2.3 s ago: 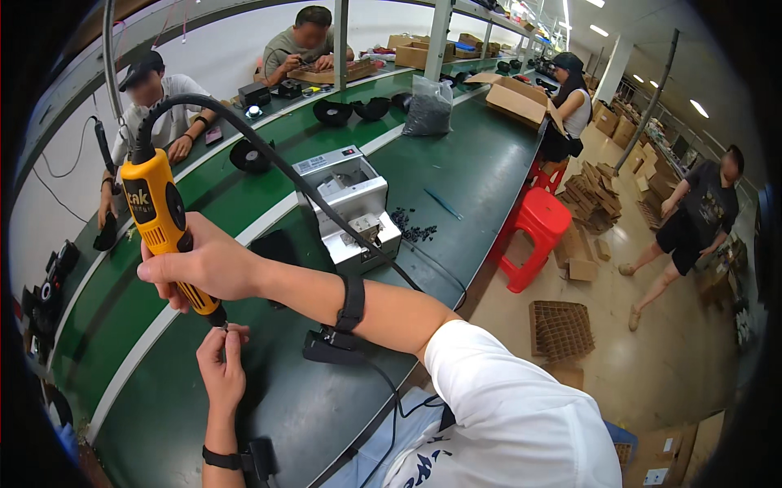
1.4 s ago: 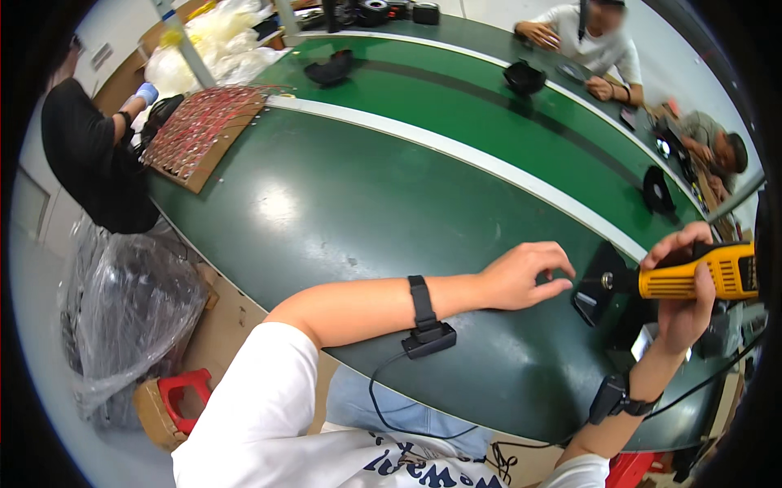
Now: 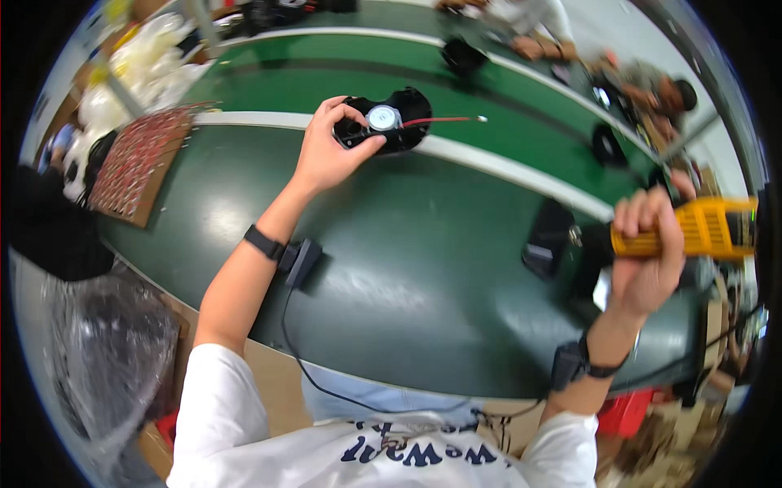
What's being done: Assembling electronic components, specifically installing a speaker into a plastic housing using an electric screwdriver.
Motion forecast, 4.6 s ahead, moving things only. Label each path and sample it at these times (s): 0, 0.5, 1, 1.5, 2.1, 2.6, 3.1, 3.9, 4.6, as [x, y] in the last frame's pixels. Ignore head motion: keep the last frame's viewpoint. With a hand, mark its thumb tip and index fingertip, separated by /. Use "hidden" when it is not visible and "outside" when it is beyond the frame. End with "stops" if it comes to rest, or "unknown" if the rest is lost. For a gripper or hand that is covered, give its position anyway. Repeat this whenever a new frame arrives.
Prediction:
yellow electric screwdriver: [678, 232] [662, 280] [654, 244] [654, 244] [654, 244] [654, 244] [665, 271] [684, 311] [570, 259]
black plastic housing with speaker: [384, 122] [544, 308] [524, 292] [516, 288] [517, 288] [521, 289] [537, 297] [529, 297] [516, 289]
left hand: [376, 140]/[358, 125] [493, 318]/[495, 296] [488, 336]/[518, 260] [492, 345]/[514, 263] [494, 346]/[515, 265] [491, 346]/[515, 267] [480, 324]/[505, 300] [476, 324]/[507, 306] [493, 323]/[502, 320]
right hand: [668, 213]/[671, 166] [704, 261]/[696, 210] [509, 314]/[531, 304] [510, 307]/[531, 301] [512, 306]/[532, 300] [547, 303]/[564, 292] [711, 246]/[706, 209] [696, 297]/[692, 279] [570, 302]/[599, 262]

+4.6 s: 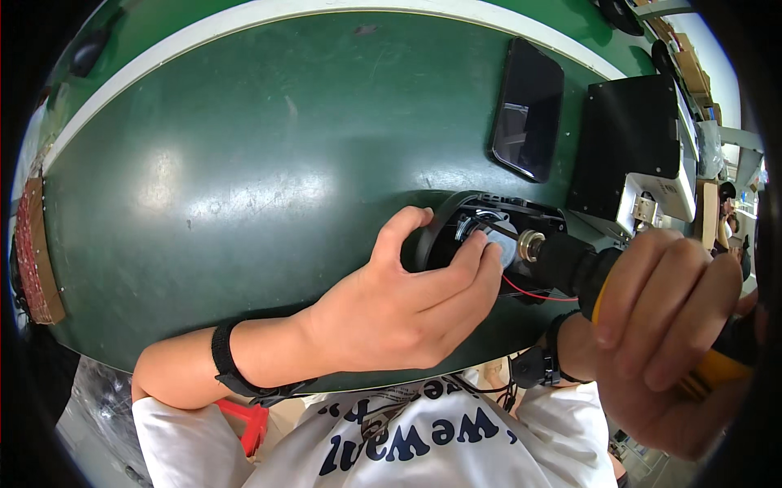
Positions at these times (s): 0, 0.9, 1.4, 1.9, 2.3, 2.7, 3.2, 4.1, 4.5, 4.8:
yellow electric screwdriver: [654, 315] [636, 306] [613, 315] [610, 303] [630, 335] [727, 323] [732, 298] [656, 371] [642, 370] [639, 383]
left hand: [456, 283]/[470, 276] [466, 307]/[478, 273] [465, 310]/[480, 271] [456, 309]/[470, 269] [453, 302]/[467, 273] [437, 284]/[477, 267] [426, 286]/[476, 262] [444, 284]/[479, 270] [449, 282]/[482, 269] [451, 284]/[484, 266]
right hand: [614, 371]/[704, 306] [648, 389]/[702, 317] [677, 414]/[728, 305] [698, 416]/[742, 296] [713, 401]/[720, 296] unknown

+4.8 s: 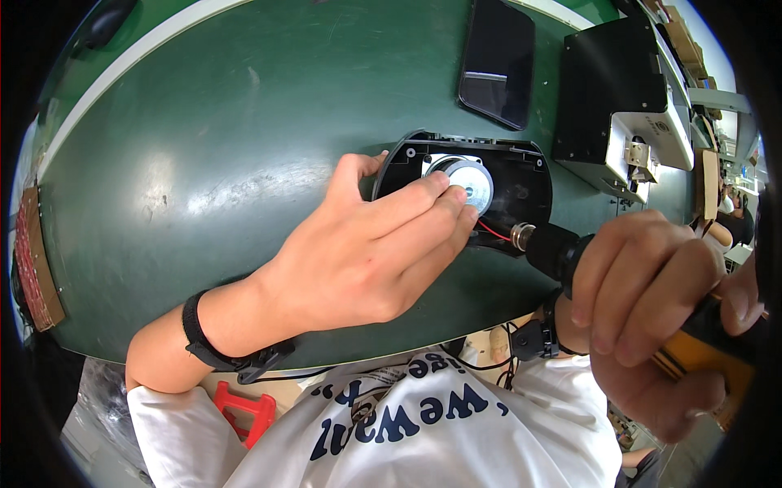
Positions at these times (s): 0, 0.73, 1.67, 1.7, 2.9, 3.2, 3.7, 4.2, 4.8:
yellow electric screwdriver: [654, 311] [660, 323] [751, 242] [746, 233] [679, 183] [675, 180] [669, 180] [682, 197] [695, 228]
black plastic housing with speaker: [462, 190] [462, 190] [434, 99] [416, 83] outside outside stops
left hand: [426, 239]/[458, 215] [418, 245]/[459, 214] [399, 179]/[429, 124] [392, 159]/[416, 98] outside outside outside outside unknown
right hand: [668, 440]/[740, 307] [660, 422]/[729, 297] [743, 244]/[747, 159] [738, 226]/[739, 146] [636, 187]/[642, 92] [653, 191]/[647, 90] [645, 188]/[634, 91] [664, 205]/[656, 97] [644, 228]/[649, 120]

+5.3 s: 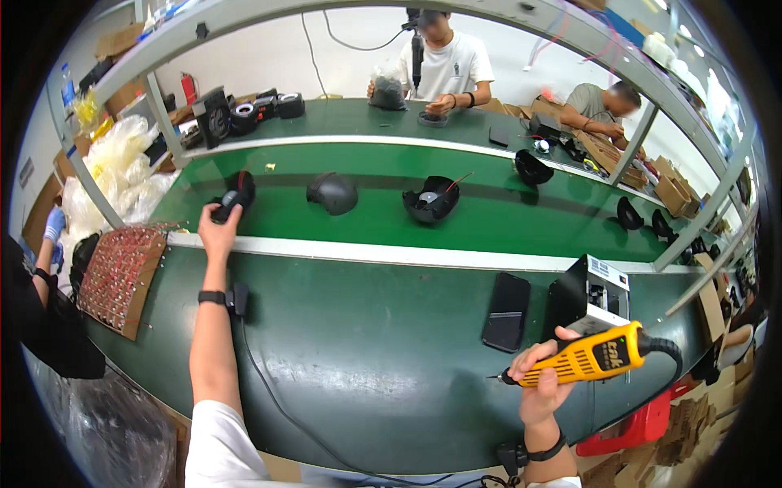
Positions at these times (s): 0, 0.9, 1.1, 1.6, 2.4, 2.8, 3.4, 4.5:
yellow electric screwdriver: [580, 360] [618, 316] [595, 285] stops
black plastic housing with speaker: [233, 198] [489, 379] [485, 380] [479, 379] [479, 378] [479, 379] [487, 377] [480, 378]
left hand: [237, 206]/[219, 207] [461, 403]/[464, 363] [461, 413]/[466, 353] [462, 414]/[465, 347] [462, 412]/[468, 350] [460, 412]/[468, 351] [457, 410]/[464, 343] [460, 410]/[468, 350]
right hand: [547, 367]/[561, 324] [587, 352]/[609, 329] [493, 390]/[510, 385] [477, 392]/[494, 374] [478, 391]/[494, 373] [478, 390]/[493, 373] [573, 391]/[563, 381] [478, 396]/[493, 377]

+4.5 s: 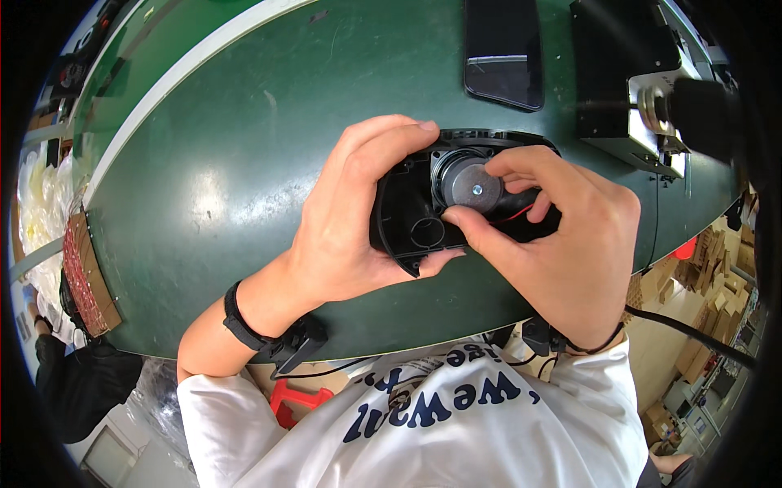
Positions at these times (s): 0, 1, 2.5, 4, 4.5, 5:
yellow electric screwdriver: [721, 120] [721, 120] hidden [668, 193] [625, 154] [598, 155]
black plastic housing with speaker: [464, 196] [467, 197] [463, 181] [475, 183] [485, 181] [486, 180]

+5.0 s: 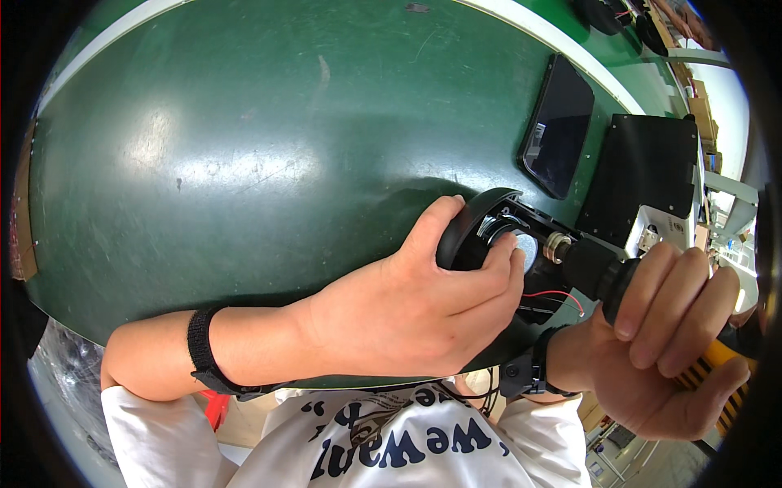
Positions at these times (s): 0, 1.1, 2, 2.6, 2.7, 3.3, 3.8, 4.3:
yellow electric screwdriver: [670, 315] [664, 315] [714, 354] [710, 376] [697, 393] [640, 367] [640, 373] [634, 378]
black plastic housing with speaker: [510, 250] [506, 247] [484, 238] [495, 243] [496, 242] [494, 247] stops
left hand: [473, 315]/[489, 279] [462, 306]/[478, 279] [433, 280]/[489, 262] [435, 284]/[494, 263] [445, 283]/[501, 263] [457, 287]/[494, 272] stops

